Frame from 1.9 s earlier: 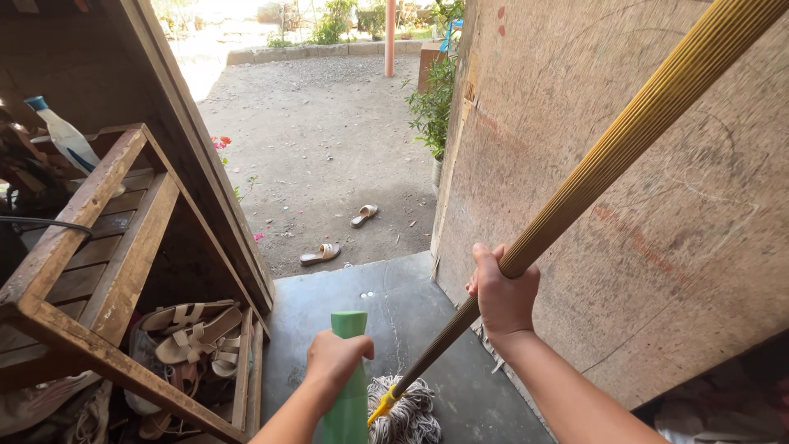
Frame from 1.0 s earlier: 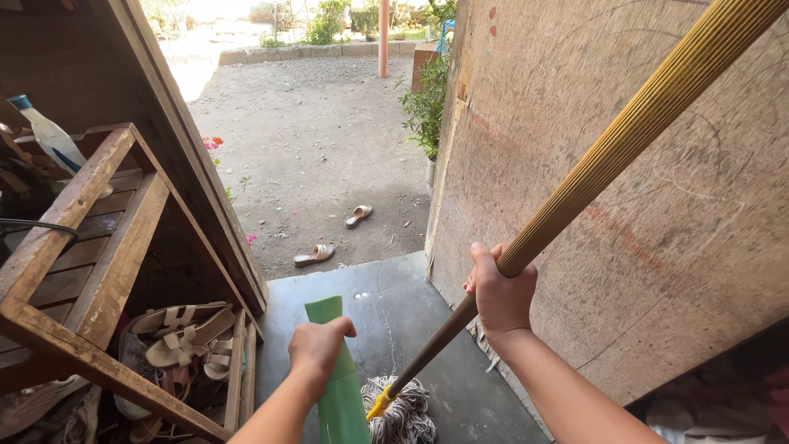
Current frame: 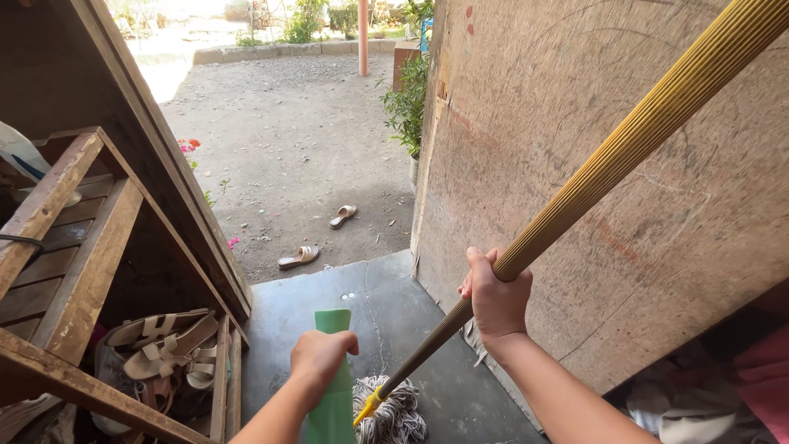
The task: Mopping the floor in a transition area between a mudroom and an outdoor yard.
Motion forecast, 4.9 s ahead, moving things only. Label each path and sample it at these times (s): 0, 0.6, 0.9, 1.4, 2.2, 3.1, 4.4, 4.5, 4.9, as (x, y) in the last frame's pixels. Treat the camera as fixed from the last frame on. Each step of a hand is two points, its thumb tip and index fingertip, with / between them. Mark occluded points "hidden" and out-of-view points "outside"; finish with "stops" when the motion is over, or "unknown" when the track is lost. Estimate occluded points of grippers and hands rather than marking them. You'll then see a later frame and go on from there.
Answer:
string mop with yellow handle: (461, 314) (451, 309) stops
green spray bottle: (330, 379) (312, 382) (305, 387) (303, 390) (308, 378) (320, 373) (323, 363) (334, 360) (346, 358)
left hand: (353, 348)/(343, 354) (333, 350)/(321, 357) (324, 355)/(312, 362) (322, 356)/(309, 365) (319, 342)/(310, 347) (330, 335)/(323, 340) (336, 304)/(334, 316) (342, 308)/(341, 312) (358, 281)/(355, 302)
right hand: (472, 251)/(483, 276) (460, 243)/(470, 268) stops

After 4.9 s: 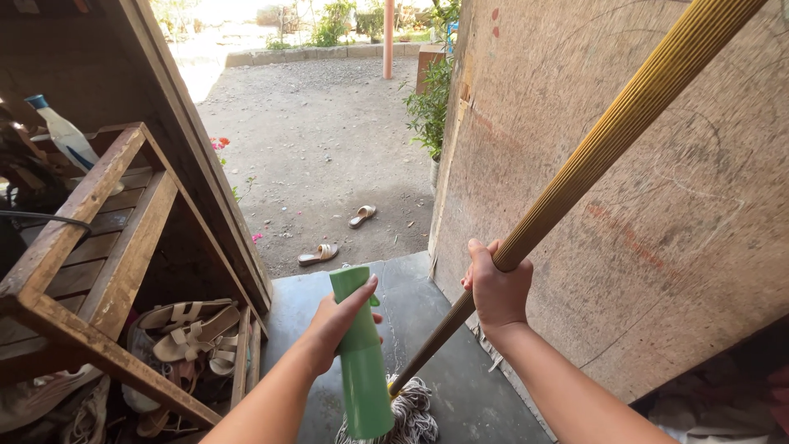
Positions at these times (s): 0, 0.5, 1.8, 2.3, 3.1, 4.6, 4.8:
string mop with yellow handle: (464, 307) (464, 310) (465, 318) (462, 316) (463, 324) (481, 329) (481, 332)
green spray bottle: (360, 353) (378, 332) (364, 326) (348, 343) (315, 409) (311, 429) (313, 429)
left hand: (374, 278)/(370, 299) (400, 290)/(392, 278) (395, 295)/(388, 283) (379, 311)/(371, 297) (345, 366)/(337, 359) (331, 374)/(328, 374) (333, 375)/(328, 376)
right hand: (472, 243)/(483, 266) (469, 244)/(480, 266) (477, 251)/(490, 269) (475, 243)/(489, 260) (477, 255)/(490, 276) (501, 263)/(517, 284) (500, 267)/(515, 289)

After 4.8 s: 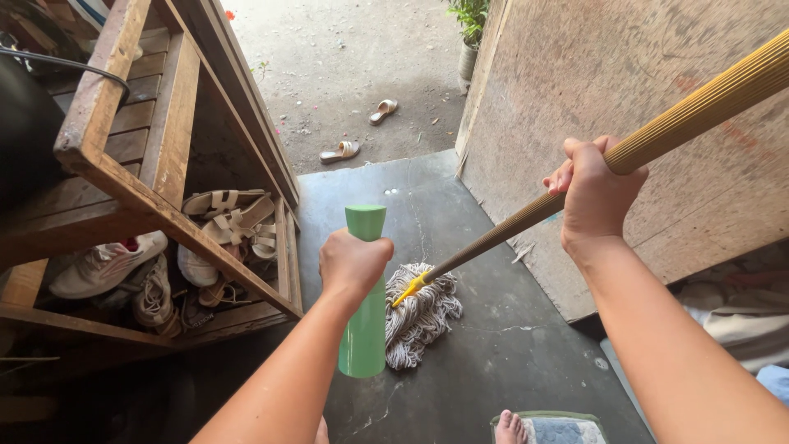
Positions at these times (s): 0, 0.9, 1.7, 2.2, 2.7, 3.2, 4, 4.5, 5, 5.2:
string mop with yellow handle: (540, 210) (536, 214) (539, 220) (536, 220) (539, 220) (542, 221) (538, 219) (539, 217) (539, 222) (531, 225)
green spray bottle: (364, 292) (364, 285) (364, 282) (355, 278) (360, 277) (364, 272) (353, 279) (362, 276) (391, 274) (389, 274)
left hand: (382, 248)/(376, 250) (381, 241)/(374, 239) (381, 238)/(374, 237) (370, 233)/(361, 235) (373, 234)/(364, 225) (380, 235)/(370, 229) (368, 241)/(357, 236) (384, 242)/(374, 237) (426, 246)/(416, 235) (423, 243)/(413, 236)
right hand: (572, 142)/(588, 164) (566, 147)/(578, 170) (569, 156)/(581, 178) (567, 155)/(578, 176) (570, 156)/(584, 179) (576, 157)/(589, 181) (569, 157)/(582, 181) (569, 153)/(582, 178) (572, 156)/(583, 178) (562, 158)/(573, 180)

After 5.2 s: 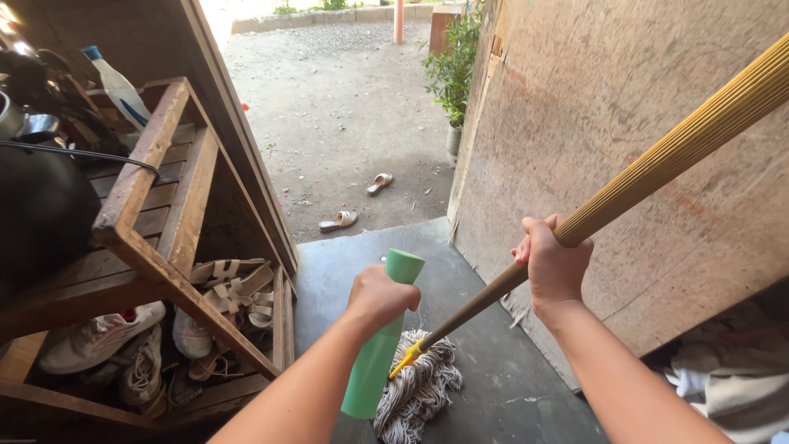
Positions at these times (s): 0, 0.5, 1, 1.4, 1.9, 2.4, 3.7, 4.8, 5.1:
string mop with yellow handle: (508, 280) (502, 283) (509, 283) (512, 286) (516, 285) (523, 283) (645, 272) (605, 256) (550, 267)
green spray bottle: (381, 334) (370, 354) (374, 346) (373, 344) (377, 341) (385, 340) (541, 345) (506, 327) (450, 320)
left hand: (411, 301)/(402, 295) (399, 318)/(388, 317) (400, 310)/(392, 299) (398, 308)/(391, 296) (404, 307)/(397, 293) (410, 305)/(402, 288) (566, 353)/(576, 332) (518, 338)/(519, 324) (482, 331)/(486, 315)
right hand: (528, 219)/(539, 239) (519, 223)/(533, 242) (528, 226)/(543, 246) (530, 228)/(543, 247) (533, 228)/(546, 249) (543, 225)/(558, 246) outside (752, 133)/(767, 165) (680, 184)/(676, 221)

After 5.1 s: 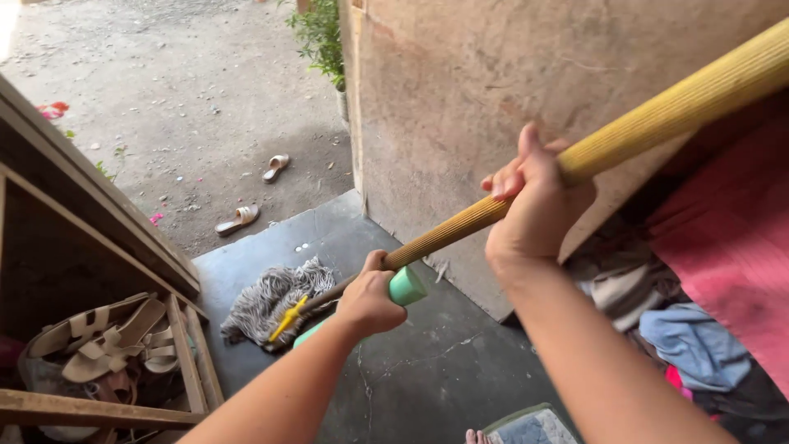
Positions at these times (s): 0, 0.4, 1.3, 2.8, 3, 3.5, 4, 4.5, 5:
string mop with yellow handle: (441, 236) (386, 256) (506, 239) (543, 218) (493, 234) (540, 224) (534, 214) (467, 245) (544, 220)
green spray bottle: (364, 308) (349, 328) (434, 317) (461, 298) (433, 297) (465, 303) (476, 300) (418, 319) (467, 301)
left hand: (397, 311)/(400, 291) (374, 320)/(377, 288) (459, 316)/(465, 294) (491, 312)/(496, 285) (451, 313)/(457, 288) (495, 319)/(497, 286) (499, 316)/(493, 293) (439, 334)/(441, 309) (510, 320)/(514, 292)
right hand: (534, 130)/(538, 169) (428, 216)/(437, 236) (621, 124)/(632, 171) (705, 60)/(698, 128) (617, 118)/(618, 171) (723, 82)/(714, 114) (704, 40)/(706, 100) (583, 112)/(599, 160) (781, 23)/(764, 95)

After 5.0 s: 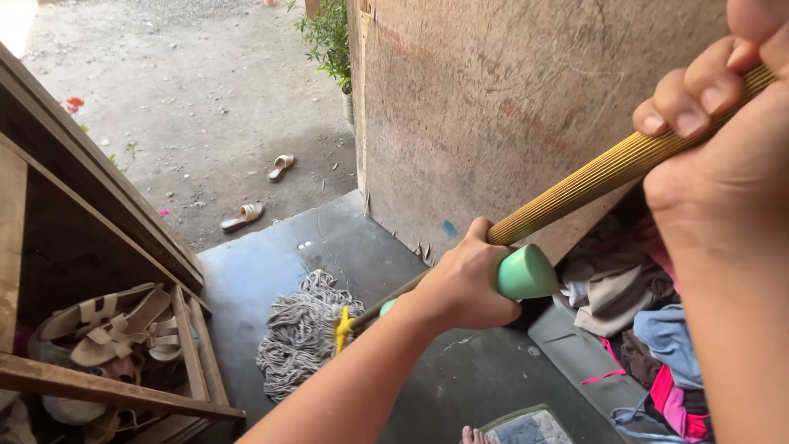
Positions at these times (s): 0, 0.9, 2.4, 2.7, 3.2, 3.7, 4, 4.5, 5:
string mop with yellow handle: (542, 210) (473, 188) (527, 206) (453, 209) (597, 208) (600, 224) (508, 219) (574, 213) (635, 230)
green spray bottle: (469, 287) (415, 257) (449, 275) (386, 263) (522, 267) (492, 274) (447, 257) (497, 260) (535, 279)
left hand: (509, 305)/(513, 280) (434, 270)/(434, 246) (483, 287)/(488, 264) (410, 270)/(418, 255) (543, 289)/(543, 269) (521, 292)/(532, 275) (457, 272)/(465, 249) (521, 274)/(531, 256) (572, 300)/(588, 276)
right hand: (757, 29)/(742, 94) (614, 51)/(593, 106) unknown

